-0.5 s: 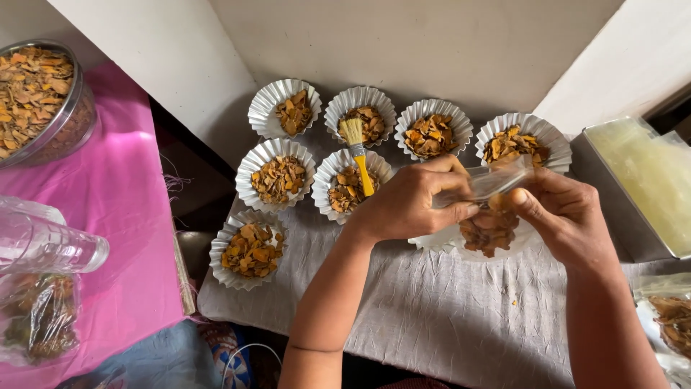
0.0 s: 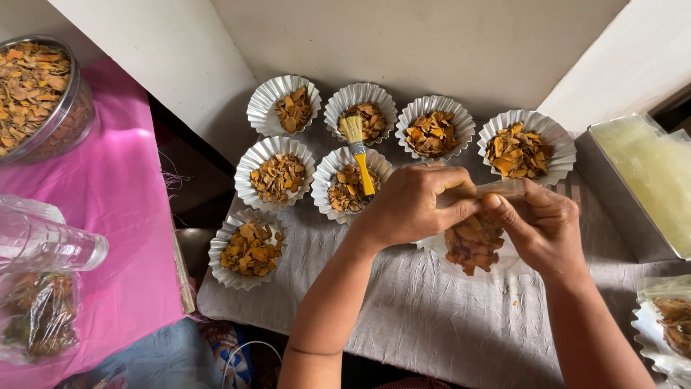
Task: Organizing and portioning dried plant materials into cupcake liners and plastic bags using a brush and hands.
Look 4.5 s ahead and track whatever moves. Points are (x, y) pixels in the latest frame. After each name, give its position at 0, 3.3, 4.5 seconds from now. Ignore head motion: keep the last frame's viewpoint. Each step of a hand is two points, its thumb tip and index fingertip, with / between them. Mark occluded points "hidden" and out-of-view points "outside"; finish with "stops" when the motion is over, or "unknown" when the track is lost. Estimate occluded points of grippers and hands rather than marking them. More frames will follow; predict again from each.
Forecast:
yellow-handled brush: (360, 157) (360, 157) (387, 173)
stack of fluted metal cups: (448, 231) (448, 231) (537, 231)
left hand: (480, 208)/(473, 200) (428, 213)/(436, 214) (389, 198)/(392, 188)
right hand: (488, 204)/(484, 190) (591, 302)/(599, 268) (523, 280)/(532, 249)

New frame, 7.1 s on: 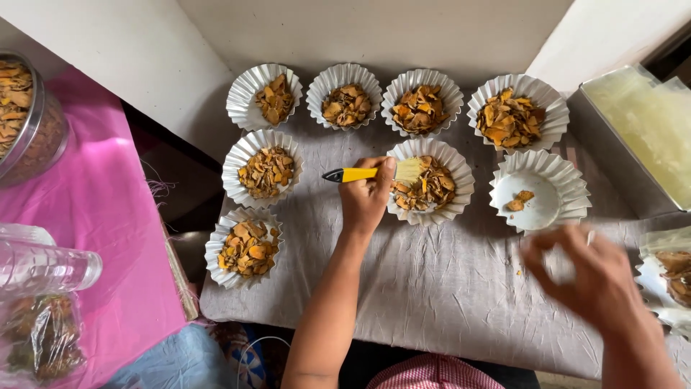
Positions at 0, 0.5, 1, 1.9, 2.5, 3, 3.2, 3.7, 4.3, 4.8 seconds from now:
left hand: (392, 167)/(393, 164) (404, 166)/(403, 168) (402, 167)/(401, 170) (390, 167)/(392, 161) (378, 165)/(382, 163) (390, 164)/(390, 162) (393, 167)/(393, 164) (388, 164)/(389, 164) (382, 161)/(382, 158) (389, 163)/(395, 168)

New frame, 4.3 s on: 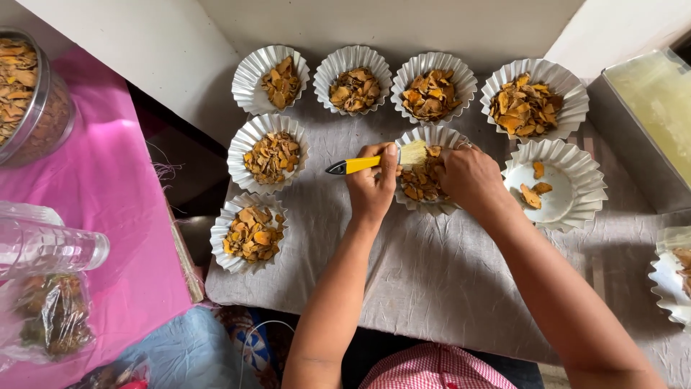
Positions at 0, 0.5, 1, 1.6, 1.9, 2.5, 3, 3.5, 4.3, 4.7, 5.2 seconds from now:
yellow-handled brush: (378, 161) (390, 160) (383, 159) (375, 159) (399, 166) (376, 161) (391, 165) (376, 160) (409, 174) (381, 165) (380, 163)
left hand: (394, 149)/(394, 145) (402, 152)/(408, 156) (401, 152)/(403, 154) (393, 149)/(395, 148) (416, 158)/(419, 156) (393, 148)/(395, 146) (407, 154)/(412, 156) (395, 152)/(398, 152) (425, 165)/(423, 160) (397, 155)/(396, 145) (395, 152)/(392, 146)
right hand: (439, 170)/(448, 170) (455, 153)/(453, 152) (533, 175)/(540, 163) (449, 182)/(456, 182) (468, 155)/(467, 153) (447, 178)/(444, 172) (441, 164)/(438, 154) (524, 177)/(521, 163) (459, 181)/(456, 171) (508, 181)/(512, 168) (434, 169)/(436, 163)

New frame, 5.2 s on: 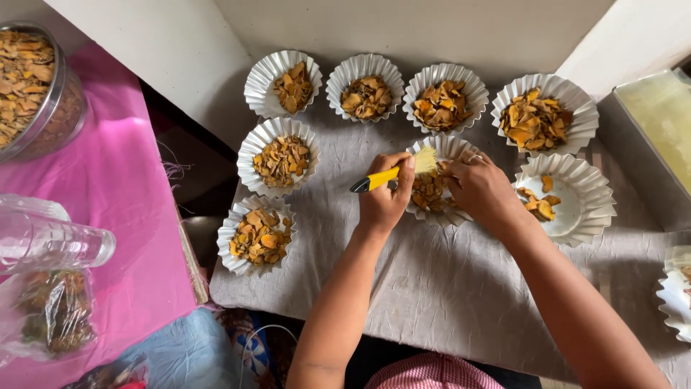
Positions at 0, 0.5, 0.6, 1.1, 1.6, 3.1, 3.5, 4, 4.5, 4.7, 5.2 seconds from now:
left hand: (410, 162)/(407, 155) (422, 168)/(421, 169) (412, 166)/(413, 164) (401, 158)/(400, 153) (428, 171)/(426, 165) (422, 167)/(420, 167) (406, 162)/(406, 157) (401, 155)/(398, 151) (415, 163)/(414, 164) (414, 163)/(414, 161) (411, 159)/(410, 156)
right hand: (445, 180)/(447, 174) (516, 185)/(519, 177) (543, 198)/(549, 201) (446, 177)/(443, 167) (451, 168)/(450, 158) (466, 176)/(466, 164) (548, 186)/(554, 164) (427, 183)/(439, 180) (463, 163)/(463, 158) (484, 173)/(485, 160) (445, 207)/(445, 192)

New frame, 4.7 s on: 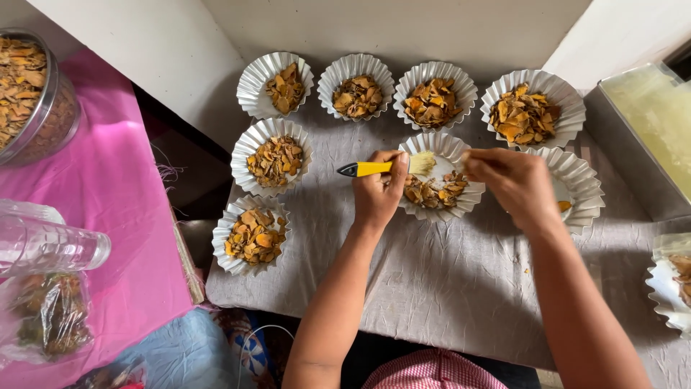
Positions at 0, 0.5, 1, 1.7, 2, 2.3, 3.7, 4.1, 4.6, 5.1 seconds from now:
yellow-handled brush: (387, 166) (384, 167) (387, 167) (386, 165) (388, 166) (380, 164) (375, 163) (378, 164) (373, 160) (371, 161)
left hand: (405, 159)/(405, 157) (402, 155)/(401, 153) (406, 158)/(409, 159) (402, 159)/(402, 158) (404, 156)/(402, 158) (395, 153)/(399, 154) (394, 151)/(394, 149) (395, 152)/(400, 152) (391, 153)/(392, 151) (388, 148)/(388, 146)
right hand: (474, 168)/(475, 156) (438, 202)/(438, 188) (439, 176)/(440, 169) (490, 186)/(492, 173) (436, 197)/(440, 193) (438, 174)/(438, 163) (425, 171)/(429, 164) (435, 172)/(439, 164) (538, 190)/(543, 181) (417, 196)/(419, 184)

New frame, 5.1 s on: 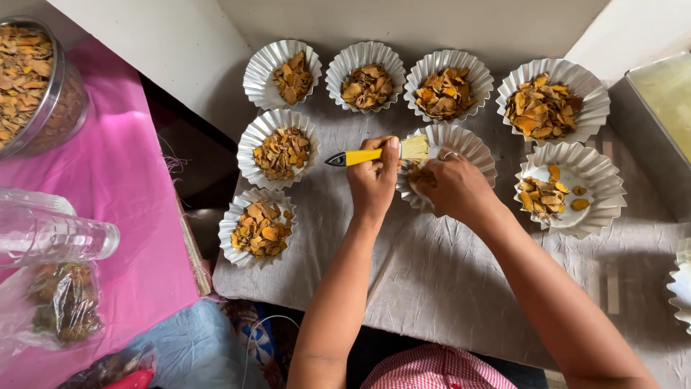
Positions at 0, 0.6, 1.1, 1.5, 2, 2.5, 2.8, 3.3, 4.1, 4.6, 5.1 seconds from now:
yellow-handled brush: (378, 155) (391, 158) (379, 151) (384, 151) (377, 151) (394, 157) (391, 156) (387, 156) (385, 155) (387, 156) (378, 155)
left hand: (396, 141)/(396, 139) (410, 150)/(412, 154) (397, 143)/(398, 141) (398, 141)/(398, 140) (393, 141)/(394, 138) (407, 147)/(411, 151) (404, 146)/(407, 147) (404, 148)/(405, 145) (402, 144)/(403, 142) (403, 146)/(403, 144) (392, 142)/(393, 141)
right hand: (425, 190)/(427, 178) (469, 157)/(466, 150) (525, 182)/(528, 162) (442, 183)/(443, 175) (429, 177)/(428, 164) (454, 159)/(457, 145) (451, 164)/(453, 148) (554, 182)/(552, 168) (430, 200)/(442, 155) (440, 201)/(451, 186) (420, 184)/(420, 178)

